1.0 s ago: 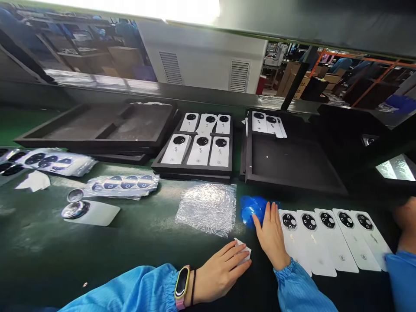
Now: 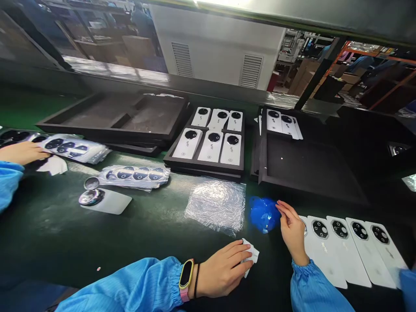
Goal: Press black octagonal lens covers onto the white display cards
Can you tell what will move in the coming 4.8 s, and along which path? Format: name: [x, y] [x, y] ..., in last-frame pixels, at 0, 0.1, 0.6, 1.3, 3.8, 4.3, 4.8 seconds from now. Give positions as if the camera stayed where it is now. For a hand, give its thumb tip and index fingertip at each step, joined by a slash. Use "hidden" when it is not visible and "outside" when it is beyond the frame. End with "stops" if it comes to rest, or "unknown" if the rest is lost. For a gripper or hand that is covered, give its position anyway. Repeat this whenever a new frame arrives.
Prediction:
left hand: [243, 270]/[253, 263] [243, 270]/[253, 262] [262, 241]/[268, 240] [299, 238]/[294, 235] unknown
right hand: [280, 211]/[272, 205] [281, 213]/[271, 207] [304, 205]/[297, 202] [323, 241]/[312, 233] unknown

